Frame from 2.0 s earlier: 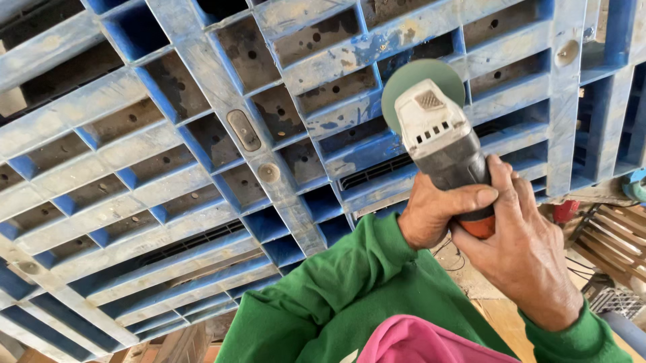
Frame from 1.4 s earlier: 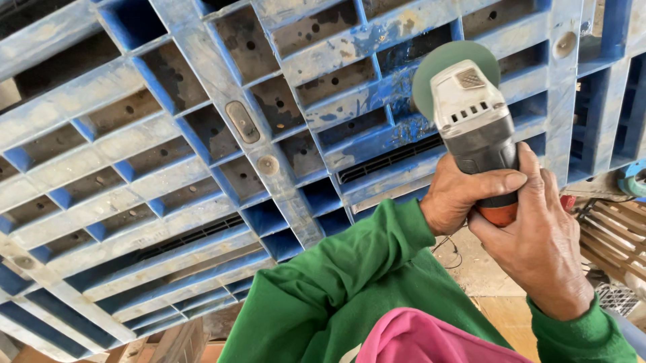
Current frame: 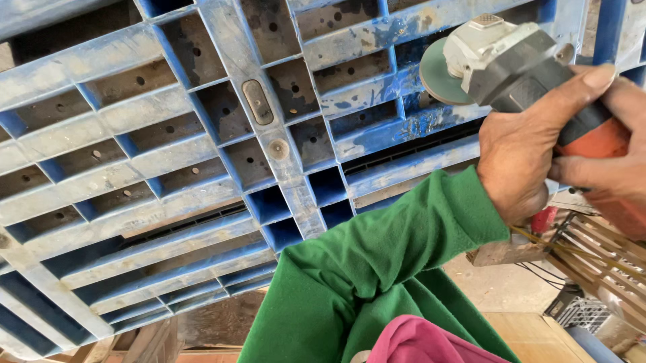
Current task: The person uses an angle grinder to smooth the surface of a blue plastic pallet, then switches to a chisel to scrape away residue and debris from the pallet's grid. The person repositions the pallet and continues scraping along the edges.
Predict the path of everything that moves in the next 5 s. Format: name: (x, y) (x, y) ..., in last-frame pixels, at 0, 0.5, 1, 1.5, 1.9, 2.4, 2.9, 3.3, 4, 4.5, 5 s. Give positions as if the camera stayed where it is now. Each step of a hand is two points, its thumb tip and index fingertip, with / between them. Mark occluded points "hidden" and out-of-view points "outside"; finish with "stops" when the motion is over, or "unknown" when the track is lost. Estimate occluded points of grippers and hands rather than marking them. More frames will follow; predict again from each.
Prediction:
angle grinder with green disc: (530, 81) (537, 81) (516, 135) (481, 131) (474, 132) (493, 188) (476, 181) (484, 183) (508, 162) (489, 185) (466, 200)
left hand: (589, 86)/(590, 96) (590, 103)/(585, 103) (555, 177)/(554, 166) (522, 162)/(525, 149) (514, 164)/(515, 152) (531, 228)/(525, 214) (511, 215)/(511, 203) (523, 217)/(520, 201) (540, 203)/(538, 190) (526, 222)/(517, 202) (507, 234)/(502, 214)
right hand: (546, 166)/(556, 83) (548, 171)/(588, 74) (517, 215)/(568, 141) (499, 206)/(538, 131) (494, 205)/(530, 130) (487, 253)/(537, 190) (479, 246)/(523, 184) (488, 247)/(534, 182) (498, 231)/(553, 173) (476, 254)/(522, 195) (466, 266)/(506, 206)

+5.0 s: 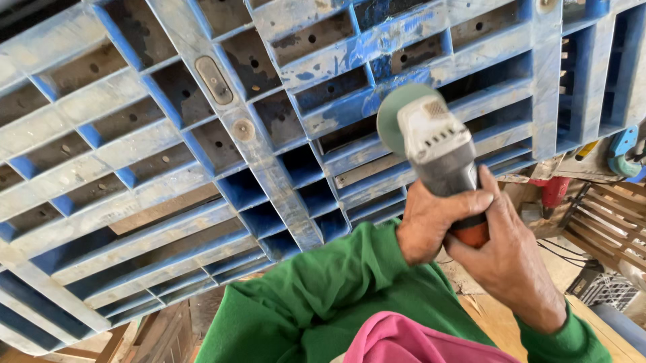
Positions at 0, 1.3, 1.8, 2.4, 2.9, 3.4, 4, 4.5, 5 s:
angle grinder with green disc: (444, 165) (505, 124) (465, 128) (478, 76) (458, 135) (433, 148) (449, 163) (441, 160) (508, 160)
left hand: (486, 197)/(482, 177) (540, 166)/(538, 149) (502, 162)/(500, 148) (528, 79)/(537, 87) (501, 164)/(500, 158) (471, 183)/(470, 163) (485, 195)/(483, 173) (476, 195)/(478, 170) (557, 211)/(552, 171)
right hand: (450, 237)/(489, 169) (485, 202)/(551, 135) (463, 201)/(514, 126) (508, 164)/(506, 67) (481, 217)/(511, 127) (448, 218)/(480, 148) (457, 226)/(494, 156) (455, 218)/(487, 154) (503, 222)/(563, 155)

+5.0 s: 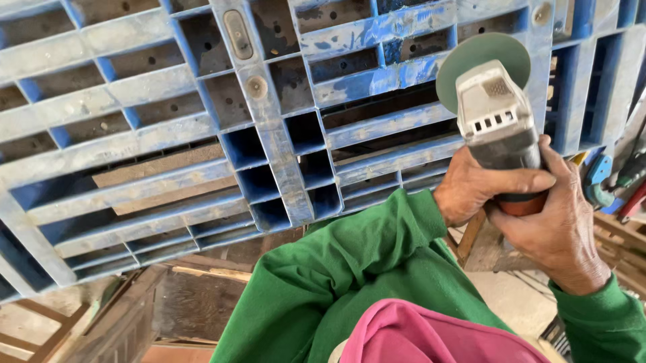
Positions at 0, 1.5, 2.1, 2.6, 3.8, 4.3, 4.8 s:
angle grinder with green disc: (502, 142) (480, 115) (513, 117) (485, 138) (448, 141) (447, 131) (471, 112)
left hand: (544, 184)/(541, 152) (510, 114)/(533, 108) (544, 121)/(562, 112) (531, 174)/(525, 142) (488, 169)/(479, 148) (478, 155)/(476, 139) (501, 135)/(490, 130)
right hand: (492, 205)/(551, 141) (581, 129)/(533, 81) (606, 146)/(562, 92) (516, 205)/(513, 157) (462, 212)/(463, 178) (448, 202)/(459, 167) (447, 190)/(451, 170)

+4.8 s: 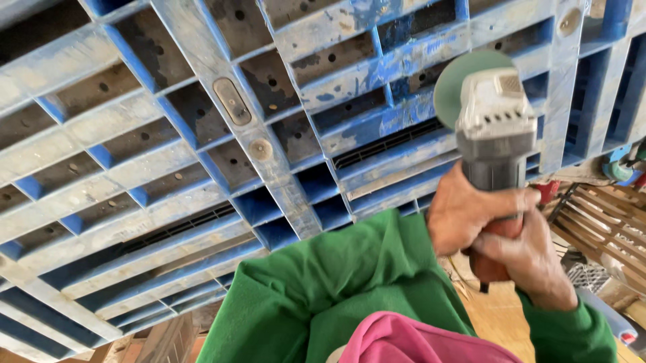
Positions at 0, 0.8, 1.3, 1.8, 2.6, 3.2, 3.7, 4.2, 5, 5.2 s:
angle grinder with green disc: (495, 156) (440, 158) (472, 133) (450, 159) (459, 154) (437, 157) (429, 153) (426, 150) (477, 144) (456, 138)
left hand: (532, 201)/(517, 183) (484, 196)/(475, 171) (511, 174)/(499, 162) (496, 186)/(480, 177) (507, 184)/(490, 167) (483, 190)/(470, 174) (474, 196)/(457, 178) (473, 200)/(459, 188) (520, 187)/(503, 169) (498, 180)/(487, 153)
right hand: (472, 237)/(472, 207) (441, 242)/(446, 193) (456, 220)/(458, 185) (440, 241)/(438, 209) (445, 240)/(440, 212) (430, 239)/(428, 206) (425, 239)/(417, 210) (420, 236)/(412, 209) (456, 227)/(452, 182) (438, 218)/(428, 180)

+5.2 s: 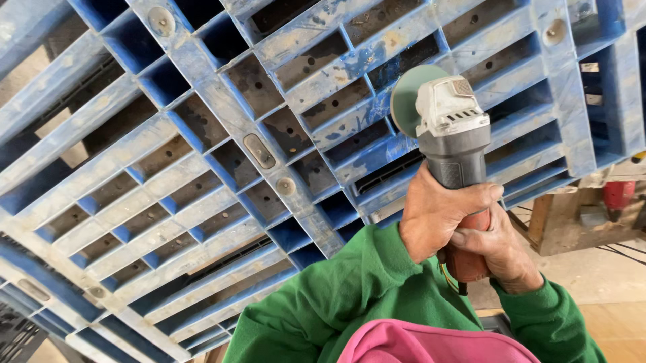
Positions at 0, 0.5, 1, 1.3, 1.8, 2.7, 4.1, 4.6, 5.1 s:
angle grinder with green disc: (455, 155) (414, 186) (418, 165) (406, 202) (536, 119) (530, 83) outside (553, 237) (583, 268)
left hand: (492, 191)/(481, 166) (470, 223)/(447, 197) (465, 200)/(449, 187) (460, 238)/(451, 200) (605, 143)/(596, 127) (575, 99)/(604, 73) (631, 237)/(621, 175) (413, 113)/(408, 105) (435, 101)/(426, 88)
right hand: (453, 233)/(443, 197) (433, 268)/(419, 222) (427, 247)/(412, 216) (441, 273)/(432, 213) (622, 146)/(588, 97) outside/(590, 24) outside (521, 304)/(523, 271) (537, 327)/(535, 296)

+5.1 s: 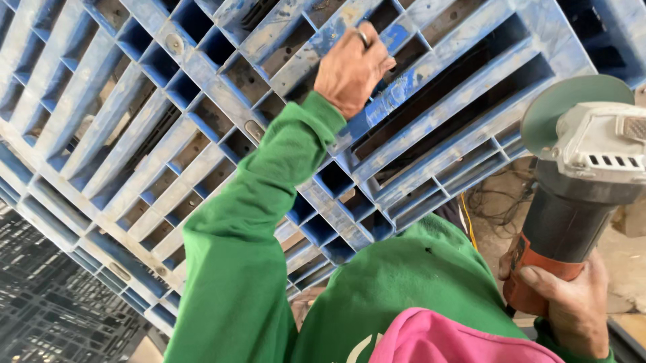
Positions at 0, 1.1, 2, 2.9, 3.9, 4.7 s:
angle grinder with green disc: (572, 202) (452, 152) (415, 106) (434, 128) (590, 212) outside
left hand: (393, 64)/(381, 53) (434, 201)/(432, 173) (442, 121)/(439, 116) (456, 154)/(449, 137) (501, 233)/(500, 201) outside
right hand: (524, 268)/(530, 241) (444, 222)/(451, 175) (431, 179)/(442, 142) (436, 200)/(445, 163) (541, 286)/(547, 235) outside

